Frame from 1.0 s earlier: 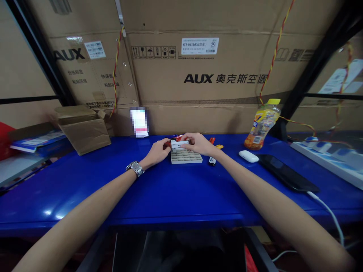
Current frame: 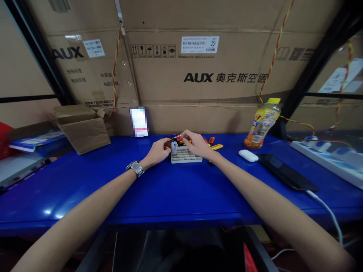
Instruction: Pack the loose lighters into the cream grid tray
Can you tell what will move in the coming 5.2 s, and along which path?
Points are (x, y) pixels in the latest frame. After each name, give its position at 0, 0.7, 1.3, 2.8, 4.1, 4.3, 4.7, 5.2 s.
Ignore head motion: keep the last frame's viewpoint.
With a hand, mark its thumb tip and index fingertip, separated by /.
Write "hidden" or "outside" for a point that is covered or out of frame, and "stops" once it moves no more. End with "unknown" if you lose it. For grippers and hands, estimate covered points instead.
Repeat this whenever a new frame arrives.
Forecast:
left hand: (168, 149)/(174, 142) (169, 150)/(174, 144) (179, 158)/(176, 139) (176, 142)/(176, 141) (177, 143)/(167, 149) (176, 145)/(167, 150) (176, 145)/(168, 149) (172, 137)/(170, 145)
right hand: (184, 140)/(180, 140) (181, 149)/(181, 146) (181, 148)/(182, 149) (200, 143)/(198, 144) (189, 131)/(194, 142) (190, 130)/(196, 143) (194, 128)/(196, 142) (183, 136)/(187, 139)

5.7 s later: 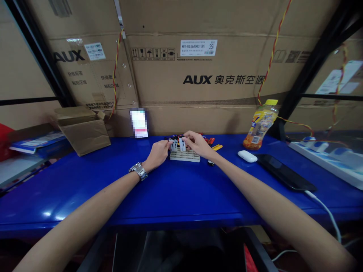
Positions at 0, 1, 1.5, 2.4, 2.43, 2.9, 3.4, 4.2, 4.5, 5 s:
white lighter: (182, 144) (175, 147) (175, 148) (175, 149) (175, 149) (175, 149) (175, 149) (175, 149) hidden hidden
white lighter: hidden hidden hidden (205, 151) (205, 150) (200, 133) (200, 135) (181, 149) (177, 151) (176, 152)
left hand: (171, 141)/(170, 150) (168, 150)/(171, 145) (171, 153)/(172, 146) (181, 160)/(171, 136) (181, 160)/(171, 136) (180, 158)/(172, 136) (180, 160)/(175, 137) (166, 145)/(168, 146) (166, 150)/(169, 149) (171, 150)/(168, 150)
right hand: (182, 138)/(183, 140) (179, 144)/(178, 139) (179, 143)/(179, 141) (208, 156)/(206, 152) (206, 154)/(205, 150) (194, 129)/(197, 135) (201, 124)/(194, 137) (179, 147)/(181, 147) (177, 148)/(179, 143) (188, 143)/(186, 142)

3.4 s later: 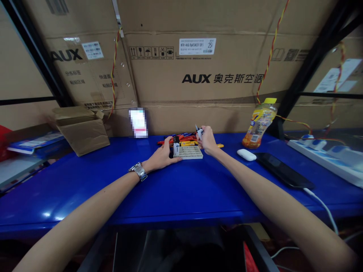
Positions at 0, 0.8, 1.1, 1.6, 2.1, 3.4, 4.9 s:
white lighter: (200, 134) (180, 149) (176, 150) (175, 151) (175, 151) (175, 151) hidden
yellow lighter: hidden hidden hidden hidden hidden (192, 140) (191, 129)
yellow lighter: hidden hidden hidden hidden hidden (196, 150) (188, 158)
left hand: (180, 159)/(175, 137) (165, 145)/(168, 145) (166, 150)/(168, 149) (171, 150)/(168, 149) (169, 152)/(166, 150) (165, 151)/(167, 149) (178, 148)/(180, 148)
right hand: (200, 123)/(194, 137) (178, 146)/(181, 146) (177, 147)/(178, 143) (188, 143)/(186, 142) (185, 146)/(187, 145) (188, 147)/(191, 153) (186, 131)/(184, 139)

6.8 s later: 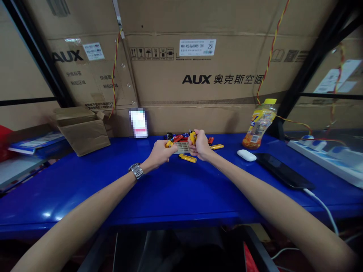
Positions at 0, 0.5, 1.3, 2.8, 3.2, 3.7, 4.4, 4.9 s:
yellow lighter: (193, 138) (192, 138) (176, 139) stops
yellow lighter: (188, 159) (188, 159) (188, 159) (188, 159) (186, 160) (183, 158) (181, 154) (180, 151)
yellow lighter: (217, 147) (217, 147) (217, 147) (217, 147) (217, 147) (211, 147) (206, 148) (203, 150)
left hand: (176, 147)/(172, 151) (177, 146)/(171, 149) (172, 143)/(167, 147) (179, 159)/(182, 153) (183, 161)/(180, 158) (184, 160)/(179, 158) (184, 154)/(180, 153) (184, 153)/(180, 154)
right hand: (194, 129)/(192, 140) (193, 126)/(189, 139) (178, 136)/(176, 137) (179, 138)/(179, 136) (186, 135)/(184, 135) (199, 134)/(204, 141) (208, 151)/(202, 145) (204, 147)/(205, 148)

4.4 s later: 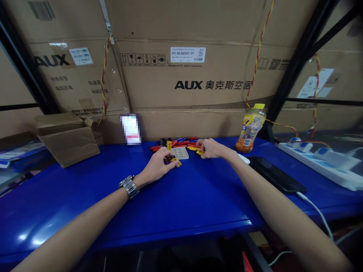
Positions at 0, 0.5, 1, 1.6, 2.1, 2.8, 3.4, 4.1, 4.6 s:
yellow lighter: (175, 161) (174, 158) (167, 149) (165, 154) (165, 154) (161, 150) (160, 151) (166, 152) (173, 145)
yellow lighter: (193, 149) (196, 148) (193, 139) (193, 148) (192, 148) (179, 148) (170, 148) (173, 167) (173, 167)
left hand: (178, 161)/(174, 160) (178, 160)/(174, 160) (172, 148)/(168, 154) (172, 154)/(165, 158) (173, 155)/(164, 159) (166, 153)/(162, 153) (164, 152)/(161, 152) (170, 158)/(169, 151) (171, 161)/(173, 162)
right hand: (203, 156)/(197, 149) (198, 152)/(200, 153) (189, 142)/(193, 141) (190, 138)/(191, 148) (190, 136)/(190, 147) (180, 140)/(182, 145) (175, 146)/(173, 139) (169, 151)/(169, 149) (177, 144)/(177, 143)

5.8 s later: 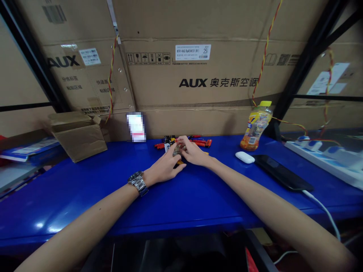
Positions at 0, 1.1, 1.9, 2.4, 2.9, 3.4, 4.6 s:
yellow lighter: (180, 162) hidden (175, 156) (177, 152) (175, 146) (174, 148) (174, 148)
left hand: (185, 166)/(183, 163) (186, 166)/(185, 166) (178, 148)/(173, 160) (172, 143)/(172, 157) (168, 147)/(170, 156) (169, 148)/(170, 157) (171, 144)/(172, 150)
right hand: (182, 151)/(175, 141) (181, 150)/(173, 136) (181, 151)/(173, 140) (177, 149)/(179, 146) (180, 145)/(175, 139) (186, 145)/(179, 140) (179, 152)/(179, 149)

